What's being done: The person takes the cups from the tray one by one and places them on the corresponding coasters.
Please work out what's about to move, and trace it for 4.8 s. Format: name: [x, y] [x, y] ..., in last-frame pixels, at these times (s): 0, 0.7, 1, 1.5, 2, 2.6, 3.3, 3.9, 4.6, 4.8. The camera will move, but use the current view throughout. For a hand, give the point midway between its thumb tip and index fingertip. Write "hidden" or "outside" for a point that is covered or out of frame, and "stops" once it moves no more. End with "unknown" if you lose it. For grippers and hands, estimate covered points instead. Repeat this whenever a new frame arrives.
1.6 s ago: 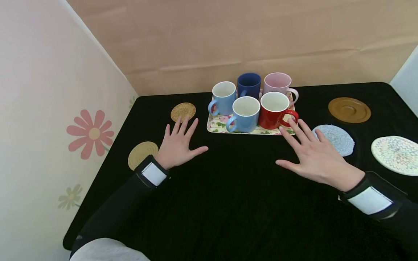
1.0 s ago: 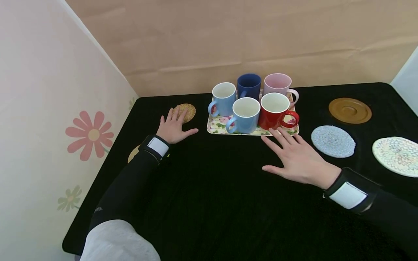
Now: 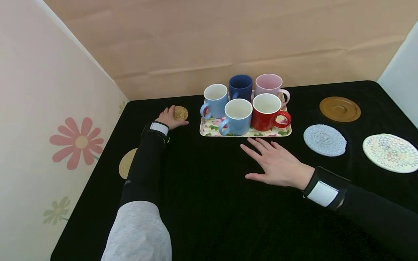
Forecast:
woven rattan coaster: [176, 115] [176, 116] [177, 120] [179, 129] [182, 137] [188, 148] [196, 155] [196, 156] [203, 157] [207, 159]
left hand: [182, 112] [181, 114] [182, 119] [184, 128] [188, 137] [194, 147] [203, 155] [195, 157] [203, 160] [207, 161]

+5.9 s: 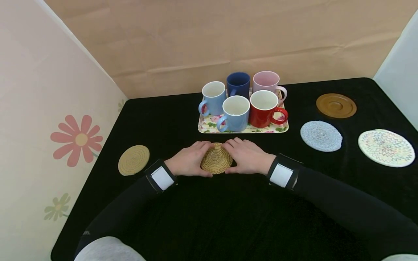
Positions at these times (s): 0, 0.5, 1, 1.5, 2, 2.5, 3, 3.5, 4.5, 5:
light blue knitted coaster: [321, 136] [321, 136] [321, 136] [321, 136] [321, 136] [321, 136] [321, 136] [320, 135] [316, 138] [307, 143]
left hand: [216, 161] [219, 163] [219, 163] [218, 159] [232, 153] [253, 152] [264, 151] [260, 151] [247, 151] [248, 151]
right hand: [227, 160] [229, 162] [230, 162] [237, 161] [255, 159] [287, 148] [319, 134] [321, 133] [316, 138] [306, 144]

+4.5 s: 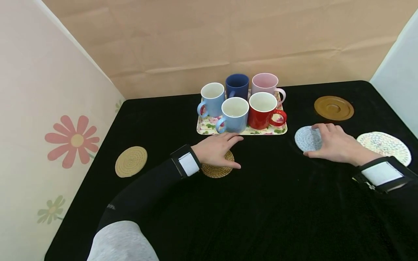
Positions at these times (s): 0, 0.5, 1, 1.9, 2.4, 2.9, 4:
light blue knitted coaster: [315, 140] [306, 145] [296, 151] [282, 156] [283, 157] [282, 157] [275, 159]
left hand: [246, 152] [247, 153] [254, 155] [269, 156] [282, 157] [282, 157] [275, 158]
right hand: [314, 140] [304, 146] [296, 154] [282, 160] [289, 161] [288, 161] [281, 164]

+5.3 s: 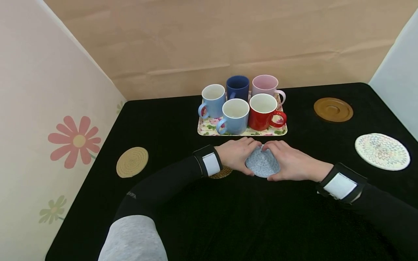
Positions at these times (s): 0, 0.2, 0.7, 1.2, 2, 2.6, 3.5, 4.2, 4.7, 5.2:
white speckled knitted coaster: [382, 152] [382, 152] [382, 152] [382, 152] [382, 152] [382, 152] [382, 152] [383, 151] [373, 149] [356, 148]
left hand: [262, 160] [262, 160] [263, 160] [263, 161] [263, 161] [277, 151] [291, 158] [285, 157] [275, 156] [271, 155]
right hand: [269, 166] [269, 166] [270, 165] [270, 166] [270, 164] [310, 145] [378, 147] [386, 148] [373, 148] [355, 147]

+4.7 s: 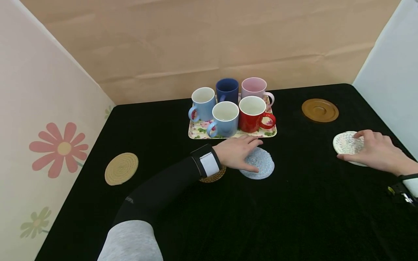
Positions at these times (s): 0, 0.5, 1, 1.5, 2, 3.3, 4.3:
white speckled knitted coaster: [357, 149] [341, 148] [324, 150] [316, 151] [312, 152] [300, 158] [301, 159]
left hand: [266, 157] [262, 157] [259, 157] [257, 156] [255, 157] [256, 157] [246, 158]
right hand: [358, 146] [341, 147] [323, 149] [314, 151] [311, 154] [298, 163] [293, 155]

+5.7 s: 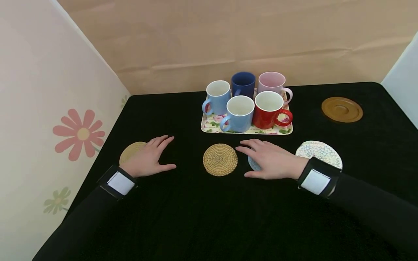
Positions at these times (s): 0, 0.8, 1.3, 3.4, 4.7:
tan spiral rope coaster: [135, 157] [136, 155] [136, 156] [178, 160] [179, 160]
left hand: [175, 152] [144, 152] [145, 151] [189, 160] [189, 161]
right hand: [245, 163] [222, 162] [218, 160] unknown

